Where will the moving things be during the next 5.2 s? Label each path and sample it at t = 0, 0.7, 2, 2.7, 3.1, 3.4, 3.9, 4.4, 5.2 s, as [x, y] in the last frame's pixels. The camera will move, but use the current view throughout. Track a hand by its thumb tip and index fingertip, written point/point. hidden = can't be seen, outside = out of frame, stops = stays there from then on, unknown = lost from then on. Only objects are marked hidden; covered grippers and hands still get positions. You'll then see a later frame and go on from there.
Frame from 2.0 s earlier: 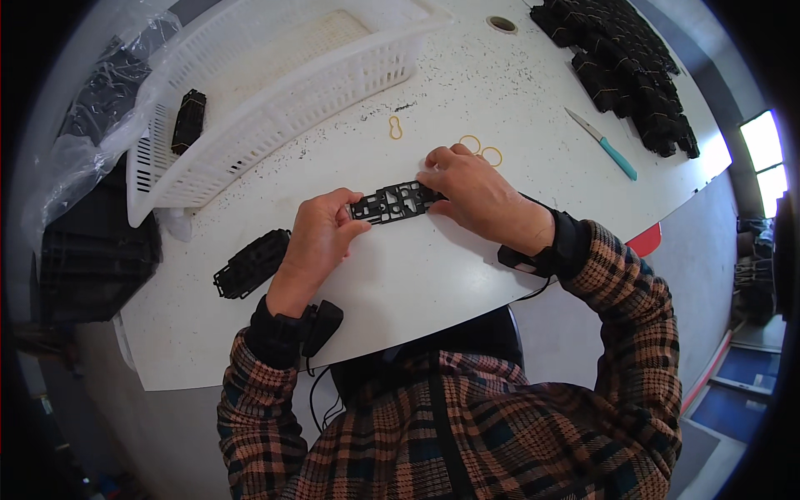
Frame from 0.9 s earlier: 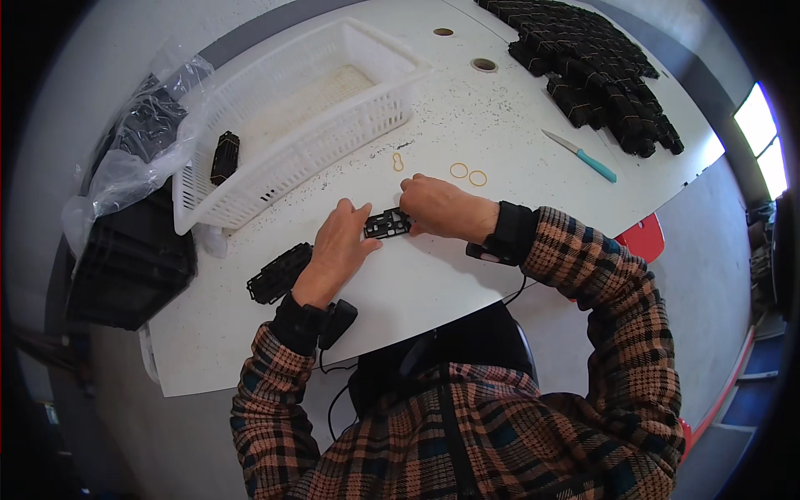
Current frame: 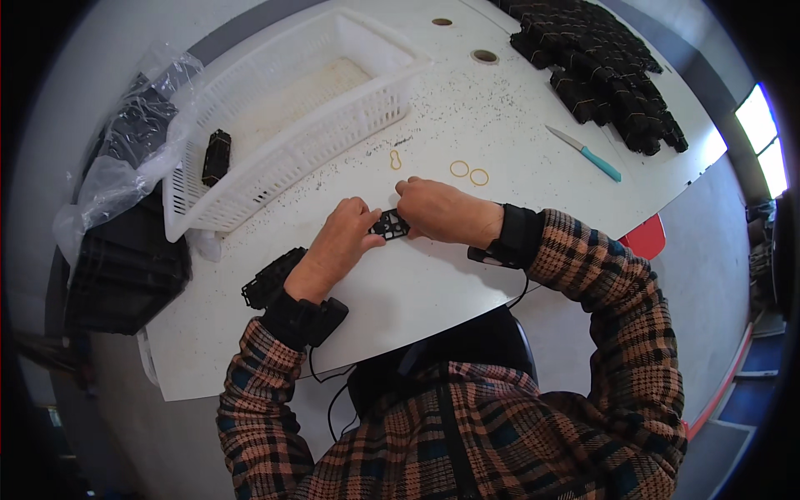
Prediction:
black plastic frame: [389, 225] [365, 218] [377, 214] stops
black plastic frame: [272, 278] [272, 278] [272, 278] [272, 278] [272, 278] [272, 278] [257, 265] [249, 235] [316, 179]
left hand: [379, 243]/[379, 215] [350, 236]/[343, 222] [352, 245]/[349, 211] [367, 278]/[369, 256] [277, 307]/[259, 272] [277, 296]/[258, 261] [271, 292]/[248, 266] [230, 242]/[275, 228] [297, 174]/[332, 177]
right hand: [415, 229]/[414, 219] [377, 215]/[375, 202] [398, 178]/[407, 188] [459, 178]/[456, 185] [397, 300]/[408, 301] [380, 355]/[388, 349] [402, 336]/[400, 333] [382, 316]/[372, 314] [359, 378]/[339, 342]

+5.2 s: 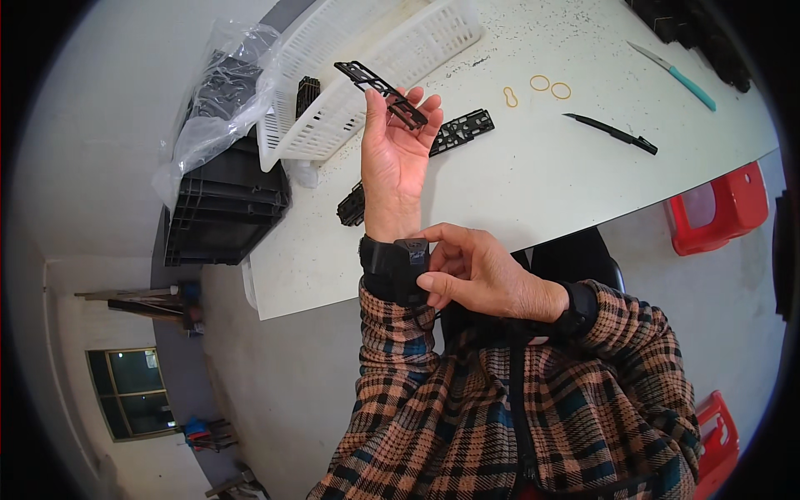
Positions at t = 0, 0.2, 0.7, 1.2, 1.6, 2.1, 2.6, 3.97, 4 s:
black plastic frame: [381, 94] [383, 89] [373, 83] [391, 71] [418, 68] [391, 92] [464, 178] [501, 192] [501, 193]
black craft knife: [612, 132] [612, 132] [612, 132] [612, 132] [612, 132] [612, 132] [612, 132] [555, 156] [554, 157]
left hand: [364, 92]/[401, 93] [380, 88]/[409, 93] [348, 79]/[396, 73] [356, 69]/[412, 52] [384, 61]/[443, 46] [357, 94]/[408, 76] [431, 183]/[478, 189] [494, 217]/[501, 210] [494, 218]/[501, 211]
right hand: [422, 283]/[411, 247] [427, 279]/[418, 243] [438, 274]/[425, 235] [438, 252]/[402, 199] [447, 246]/[415, 233] [555, 105]/[485, 104] [621, 84]/[582, 71] [551, 180]/[553, 181] [547, 181]/[549, 182]

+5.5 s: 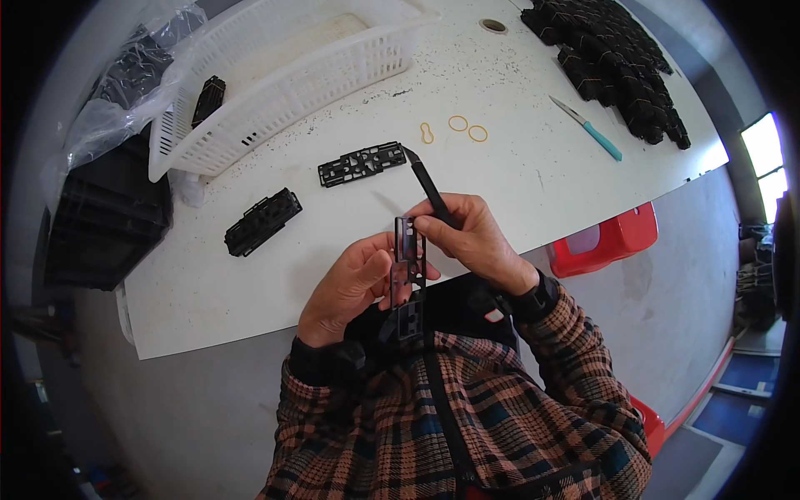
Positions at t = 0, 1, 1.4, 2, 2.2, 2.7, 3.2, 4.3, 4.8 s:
black plastic frame: [409, 272] [372, 229] [363, 221] [377, 222] [380, 222] [382, 219] [383, 220] [379, 228] [376, 227]
black craft knife: [429, 187] [423, 209] [445, 203] [438, 242] [437, 237] [438, 241] [447, 243] [432, 207] [433, 206]
left hand: [388, 245]/[421, 249] [368, 204]/[365, 207] [360, 204]/[362, 202] [381, 209]/[380, 205] [388, 211]/[386, 204] [389, 208]/[388, 203] [390, 208]/[390, 203] [356, 196]/[375, 203] [350, 202]/[370, 201]
right hand: [417, 218]/[407, 216] [409, 239]/[405, 235] [441, 228]/[430, 215] [455, 262]/[421, 232] [453, 260]/[417, 228] [447, 264]/[414, 227] [451, 261]/[417, 225] [426, 235]/[422, 227] [426, 236]/[420, 233]

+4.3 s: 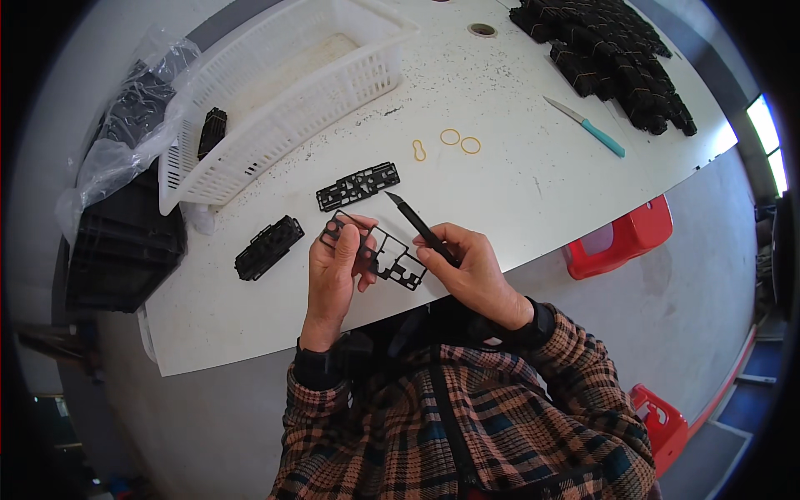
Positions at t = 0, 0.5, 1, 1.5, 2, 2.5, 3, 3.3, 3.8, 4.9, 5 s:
black plastic frame: [374, 250] [371, 249] [376, 246] [358, 244] [368, 241] [373, 243] [376, 242] [368, 240] [357, 241] [380, 264] [384, 264]
black craft knife: [421, 227] [423, 226] [434, 221] [444, 227] [431, 257] [431, 258] [437, 262] [426, 256] [428, 263] [434, 272] [441, 271]
left hand: [347, 222]/[369, 226] [342, 228]/[364, 224] [373, 243]/[377, 224] [363, 237]/[360, 221] [378, 236]/[376, 224] [382, 238]/[381, 223] [386, 240]/[383, 225] [378, 237]/[376, 222] [360, 240]/[358, 227] [366, 256]/[364, 237] [364, 257]/[361, 239]
right hand: [422, 253]/[418, 245] [421, 255]/[416, 251] [428, 249]/[422, 244] [445, 249]/[436, 230] [451, 278]/[413, 248] [448, 280]/[412, 245] [451, 282]/[414, 248] [448, 276]/[414, 246] [453, 280]/[421, 252] [431, 278]/[427, 260] [433, 275]/[430, 260]

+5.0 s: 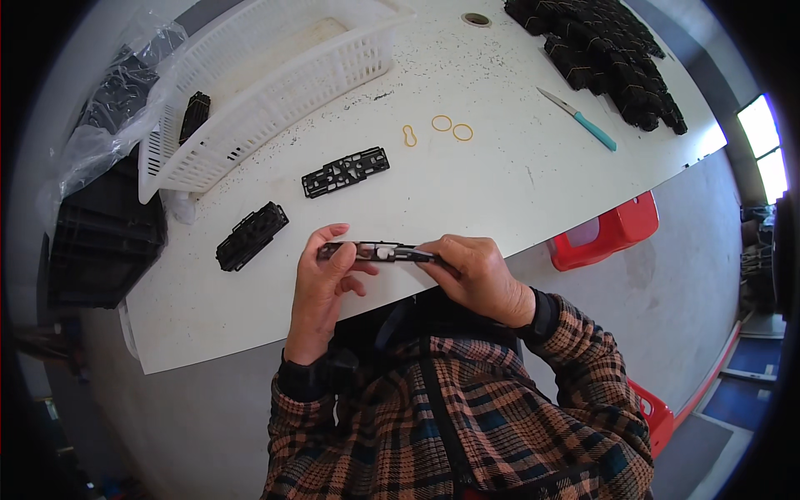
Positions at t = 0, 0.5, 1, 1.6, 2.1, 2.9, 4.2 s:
black plastic frame: [375, 252] [373, 249] [371, 245] [379, 240] [381, 239] [382, 239] [388, 238]
black craft knife: [434, 260] [419, 221] [427, 244] [418, 235] stops
left hand: [354, 245]/[350, 227] [372, 265]/[362, 260] [366, 255]/[358, 255] [371, 253]/[363, 259] [373, 252]/[363, 258] [374, 253]/[365, 259] [375, 258]/[373, 262]
right hand: [426, 264]/[422, 249] [424, 250]/[413, 221] [457, 266]/[427, 235] [454, 268]/[414, 228] [449, 268]/[412, 230] [446, 268]/[412, 228] [452, 273]/[418, 231]

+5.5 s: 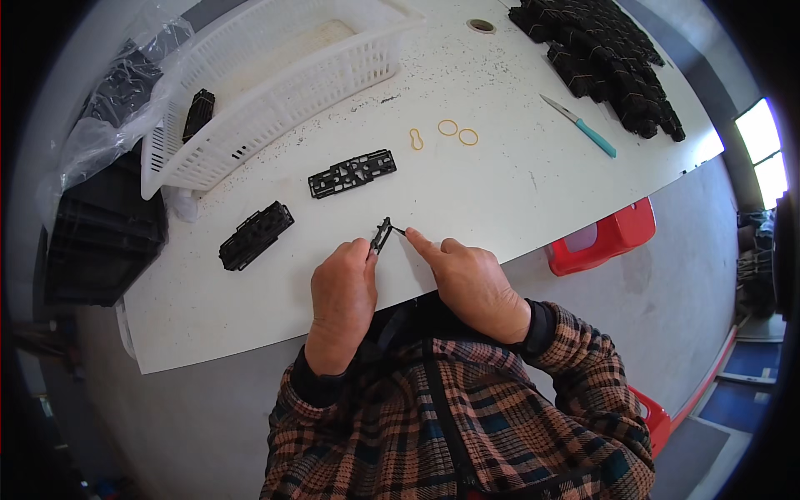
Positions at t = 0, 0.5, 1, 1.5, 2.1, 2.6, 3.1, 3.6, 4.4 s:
black plastic frame: [378, 240] [377, 240] [393, 264] [381, 252] [368, 237] [376, 236] [360, 241] [384, 252] [349, 229]
black craft knife: [418, 240] [417, 242] [423, 222] [416, 213] [415, 240] [413, 237] [423, 249] [426, 206] [401, 261]
left hand: [372, 256]/[364, 261] [368, 252]/[358, 260] [390, 268]/[387, 269] [374, 262]/[373, 256] [359, 250]/[352, 251] [367, 255]/[361, 255] [355, 253]/[350, 251] [364, 249]/[365, 236] [343, 224]/[342, 236]
right hand: [445, 264]/[413, 230] [443, 265]/[416, 231] [421, 248]/[421, 247] [411, 238]/[407, 237] [443, 265]/[415, 231] [442, 269]/[409, 228] [441, 262]/[424, 235] [417, 231]/[415, 231] [425, 283]/[400, 248]

